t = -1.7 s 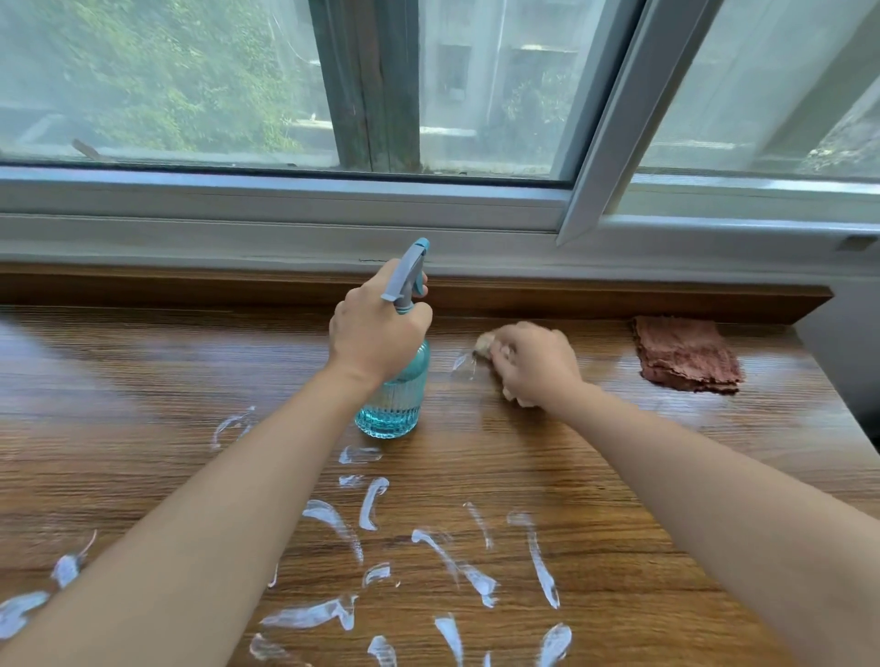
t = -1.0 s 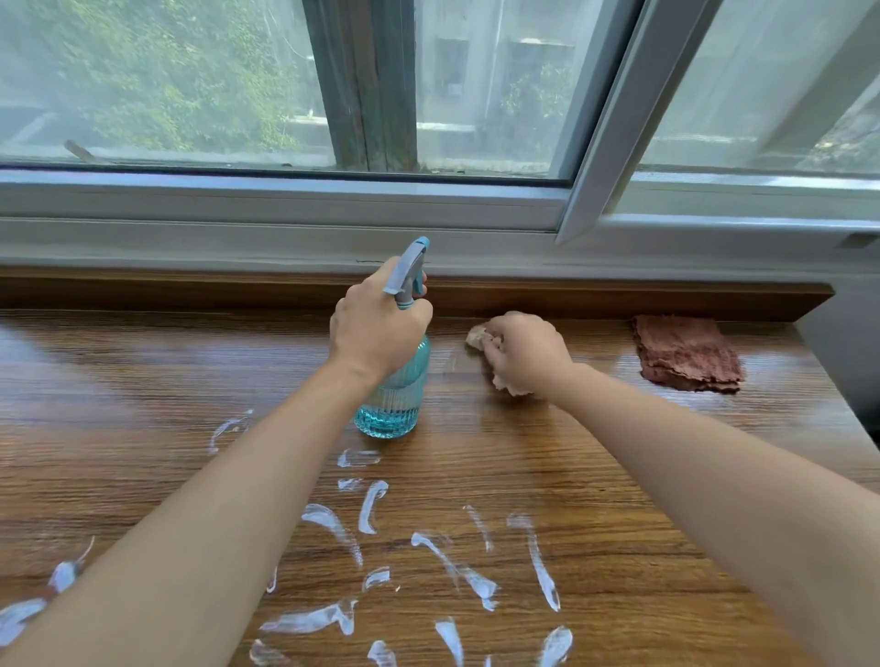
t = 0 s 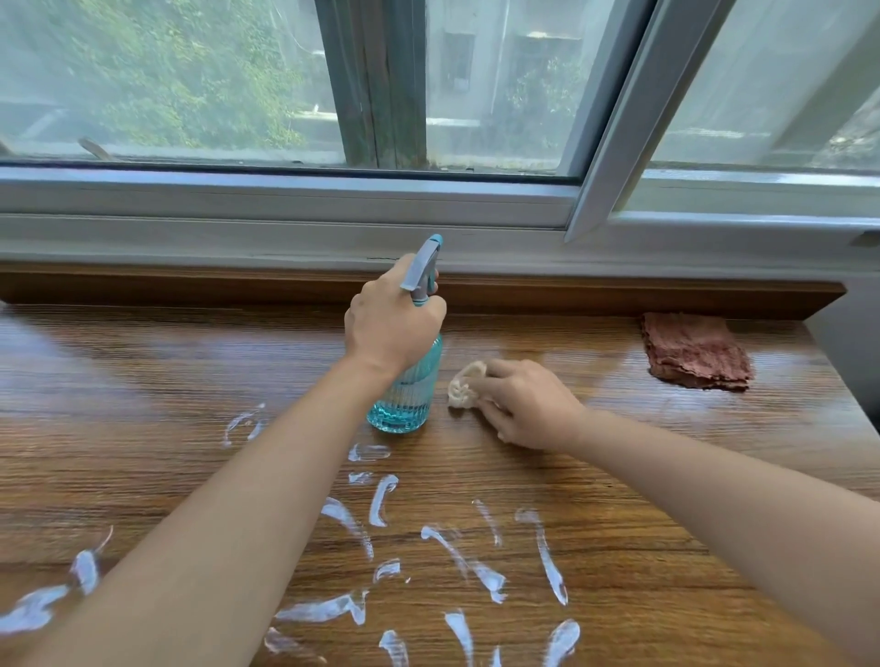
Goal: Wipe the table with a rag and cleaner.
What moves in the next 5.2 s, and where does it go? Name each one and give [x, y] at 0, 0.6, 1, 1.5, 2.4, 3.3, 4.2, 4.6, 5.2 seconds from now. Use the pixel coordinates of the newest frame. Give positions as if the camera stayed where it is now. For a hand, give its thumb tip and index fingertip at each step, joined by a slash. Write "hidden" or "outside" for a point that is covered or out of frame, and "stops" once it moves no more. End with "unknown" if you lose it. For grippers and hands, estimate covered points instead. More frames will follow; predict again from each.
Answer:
blue spray bottle: [410, 358] [410, 356] [423, 361] [421, 393] outside outside outside outside outside
crumpled beige rag: [467, 388] [506, 340] [542, 371] [578, 476] [578, 481] [560, 632] outside outside [584, 572]
left hand: [427, 301]/[431, 287] [425, 295]/[429, 283] [445, 301]/[443, 287] [455, 336]/[464, 318] outside outside outside outside outside
right hand: [484, 404]/[474, 398] [514, 347]/[507, 347] [549, 385]/[547, 388] [583, 495]/[574, 469] [585, 497]/[576, 492] [566, 654]/[572, 651] outside outside/[534, 644] [581, 583]/[603, 543]

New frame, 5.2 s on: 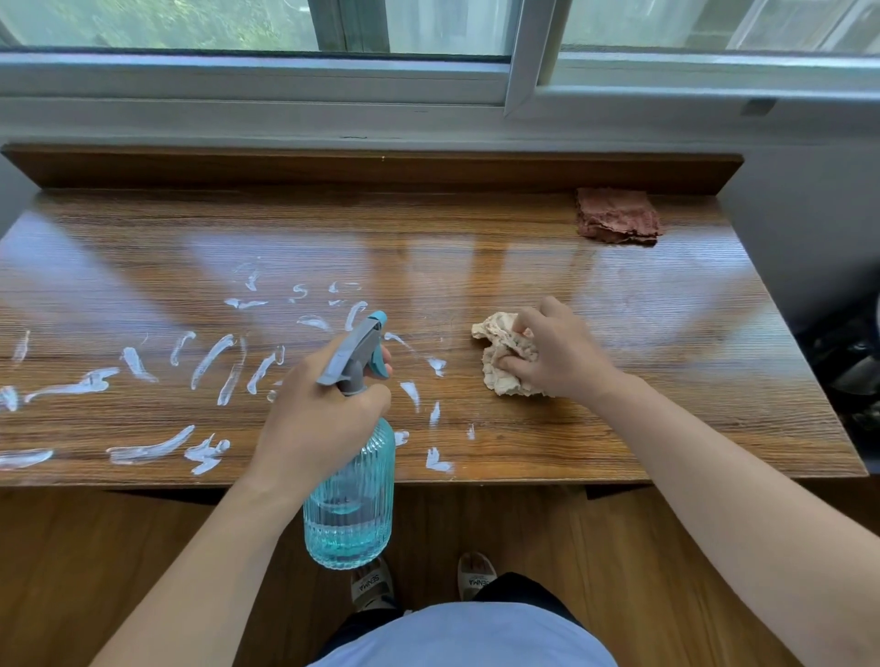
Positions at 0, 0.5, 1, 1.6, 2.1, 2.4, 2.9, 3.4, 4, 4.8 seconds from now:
blue spray bottle: [352, 468] [356, 467] [355, 460] [345, 474] [338, 497] [338, 520] [365, 548] [337, 534] [319, 494] [306, 492]
crumpled beige rag: [505, 353] [476, 405] [485, 365] [459, 439] [473, 420] [463, 427] [493, 349] [452, 305] [437, 307] [406, 326]
left hand: [367, 390]/[388, 369] [372, 391]/[391, 369] [369, 383]/[389, 363] [365, 398]/[383, 378] [350, 416]/[371, 396] [362, 437]/[377, 419] [392, 461]/[385, 461] [362, 443]/[372, 428] [341, 415]/[351, 405] [327, 417]/[340, 397]
right hand: [502, 361]/[519, 333] [488, 420]/[472, 388] [488, 371]/[482, 355] [471, 461]/[453, 445] [484, 429]/[468, 412] [475, 450]/[459, 432] [497, 360]/[491, 341] [455, 302]/[449, 285] [439, 316]/[436, 304] [411, 331]/[405, 323]

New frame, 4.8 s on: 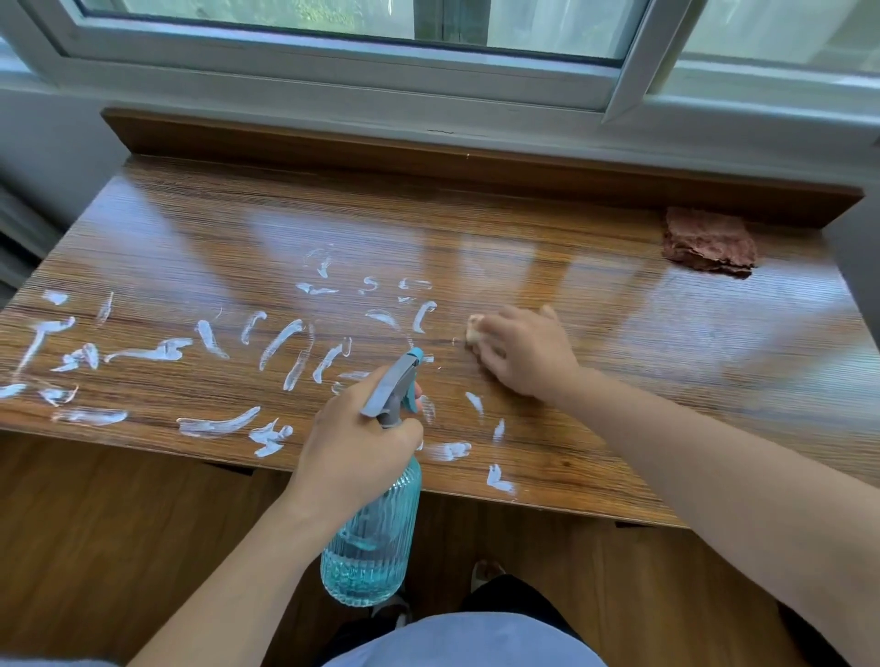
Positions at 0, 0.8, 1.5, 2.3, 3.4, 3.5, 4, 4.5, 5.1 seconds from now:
blue spray bottle: [377, 498] [370, 498] [342, 530] [345, 592] [294, 534] [293, 536] [304, 540] [301, 548] [310, 544]
crumpled beige rag: [476, 333] [487, 364] [526, 407] [478, 417] [554, 408] [542, 412] [561, 413] [506, 433] [555, 404]
left hand: [403, 422]/[418, 403] [397, 422]/[412, 404] [410, 457]/[414, 449] [406, 508]/[415, 498] [362, 466]/[347, 461] [360, 467]/[342, 461] [360, 476]/[371, 452] [363, 479]/[375, 465] [368, 482]/[372, 468]
right hand: [482, 340]/[475, 329] [494, 376]/[480, 359] [529, 429]/[525, 399] [479, 426]/[466, 401] [549, 421]/[560, 395] [532, 422]/[547, 399] [547, 433]/[574, 374] [503, 448]/[507, 416] [549, 421]/[558, 399]

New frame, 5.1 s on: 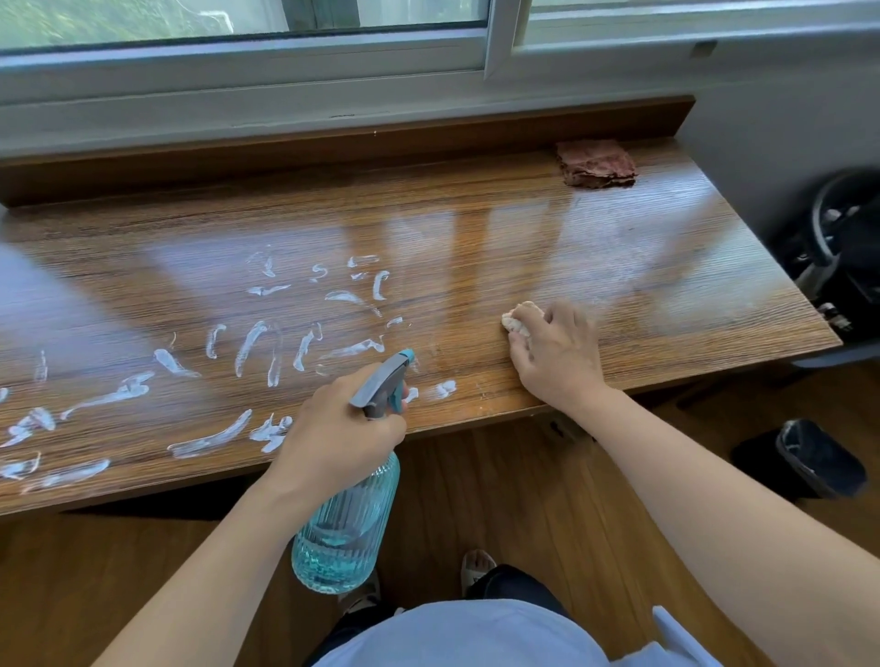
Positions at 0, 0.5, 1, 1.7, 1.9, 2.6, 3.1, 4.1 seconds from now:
blue spray bottle: [353, 488] [362, 488] [338, 516] [341, 537] [336, 539] [331, 526] [327, 520] [230, 407]
crumpled beige rag: [518, 322] [467, 378] [467, 328] [440, 398] [456, 336] [458, 306] [443, 369] [450, 306]
left hand: [387, 419]/[386, 409] [396, 417]/[418, 408] [377, 439]/[386, 430] [381, 455]/[387, 439] [376, 455]/[382, 441] [370, 448]/[379, 433] [366, 437]/[375, 424] [277, 341]/[250, 337]
right hand: [518, 337]/[519, 318] [477, 410]/[464, 367] [477, 349]/[467, 317] [457, 422]/[433, 398] [462, 351]/[454, 324] [464, 311]/[455, 283] [454, 389]/[440, 365] [452, 326]/[447, 302]

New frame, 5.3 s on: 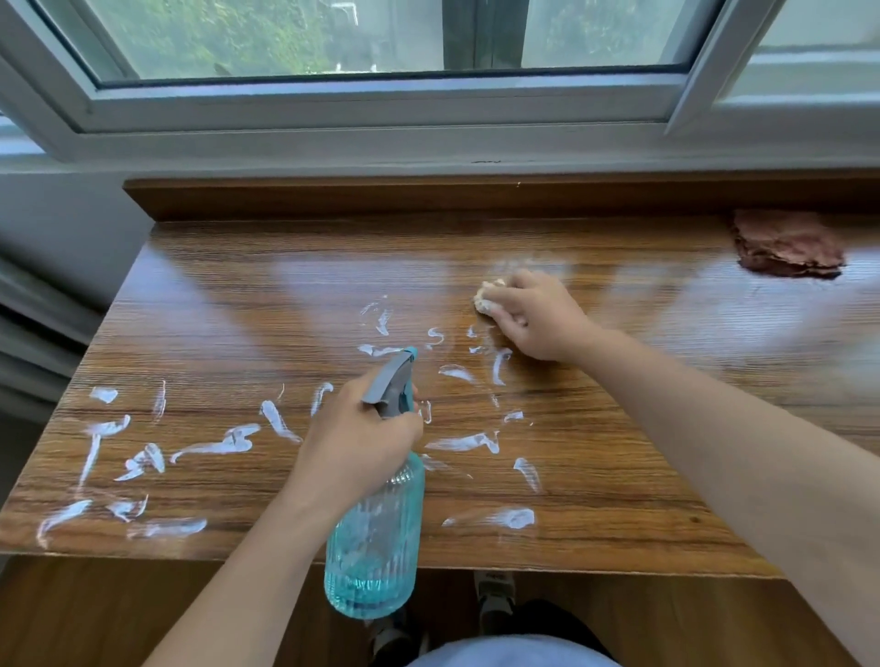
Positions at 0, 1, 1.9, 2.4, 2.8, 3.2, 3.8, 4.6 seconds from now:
blue spray bottle: [378, 505] [348, 505] [336, 504] [323, 502] [321, 497] [313, 502] [328, 490] [356, 503]
crumpled beige rag: [490, 298] [479, 290] [438, 320] [451, 311] [444, 347] [442, 302] [450, 343] [497, 430]
left hand: [400, 415]/[405, 408] [383, 419]/[391, 407] [363, 420]/[379, 403] [353, 417]/[366, 407] [347, 413]/[363, 401] [333, 417]/[338, 399] [353, 409]/[365, 395] [388, 424]/[398, 413]
right hand: [494, 310]/[484, 299] [481, 298]/[481, 284] [439, 327]/[433, 317] [448, 317]/[446, 310] [446, 353]/[438, 343] [444, 316]/[435, 301] [462, 364]/[445, 341] [500, 454]/[492, 431]

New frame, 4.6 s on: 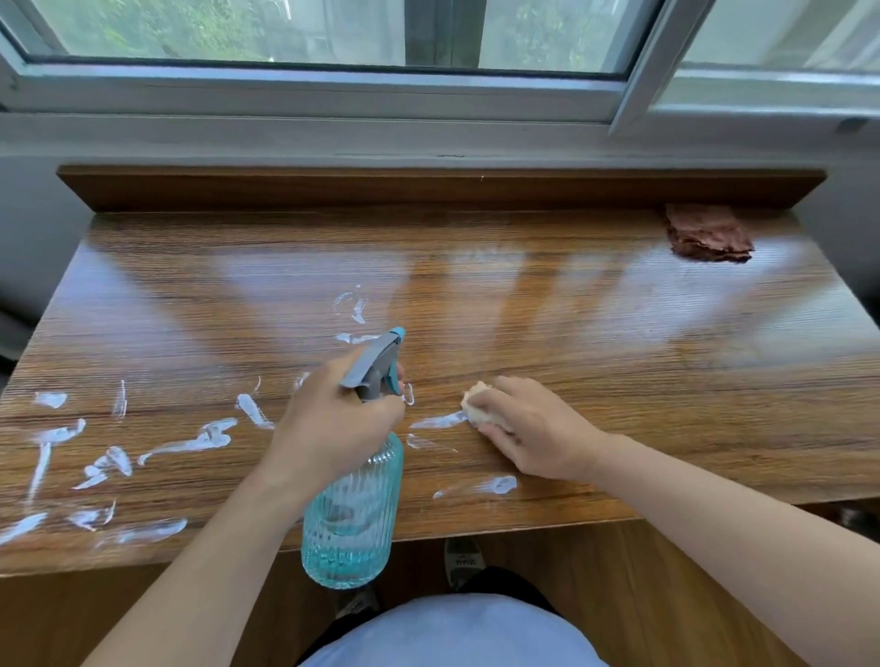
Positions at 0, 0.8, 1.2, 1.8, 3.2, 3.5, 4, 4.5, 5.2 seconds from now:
blue spray bottle: [356, 477] [332, 515] [323, 554] outside [358, 643] [363, 641] [370, 629] [375, 634] [367, 637]
crumpled beige rag: [478, 404] [498, 385] [536, 383] [541, 415] [475, 503] [529, 417] [525, 423] [500, 442] [518, 450]
left hand: [383, 400]/[391, 389] [371, 437]/[360, 440] [376, 478]/[385, 466] [438, 567]/[437, 568] [388, 544]/[406, 532] [393, 539]/[408, 529] [398, 535]/[416, 522] [404, 537]/[422, 521] [397, 541]/[415, 522]
right hand: [482, 426]/[473, 406] [504, 400]/[496, 377] [537, 392]/[535, 371] [547, 429]/[542, 407] [480, 528]/[467, 511] [529, 434]/[526, 409] [517, 454]/[520, 413] [496, 470]/[499, 432] [513, 479]/[510, 436]

